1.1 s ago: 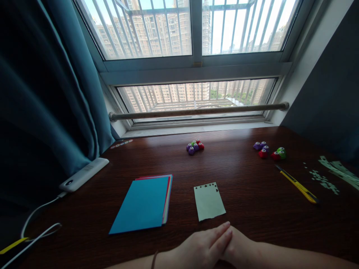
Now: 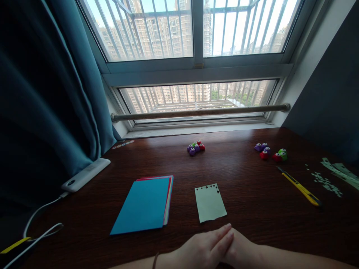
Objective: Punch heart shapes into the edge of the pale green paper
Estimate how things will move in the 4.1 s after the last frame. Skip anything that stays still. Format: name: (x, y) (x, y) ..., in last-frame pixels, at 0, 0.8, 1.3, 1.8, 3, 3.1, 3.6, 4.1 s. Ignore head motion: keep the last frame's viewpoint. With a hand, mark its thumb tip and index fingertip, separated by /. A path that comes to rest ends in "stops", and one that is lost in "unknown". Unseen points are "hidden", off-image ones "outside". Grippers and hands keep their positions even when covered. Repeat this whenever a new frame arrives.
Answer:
left hand: (228, 268)/(232, 234) (227, 266)/(233, 235) (227, 264)/(233, 234) outside/(232, 234) outside/(233, 234) outside/(233, 234) outside/(233, 234) (228, 268)/(233, 233)

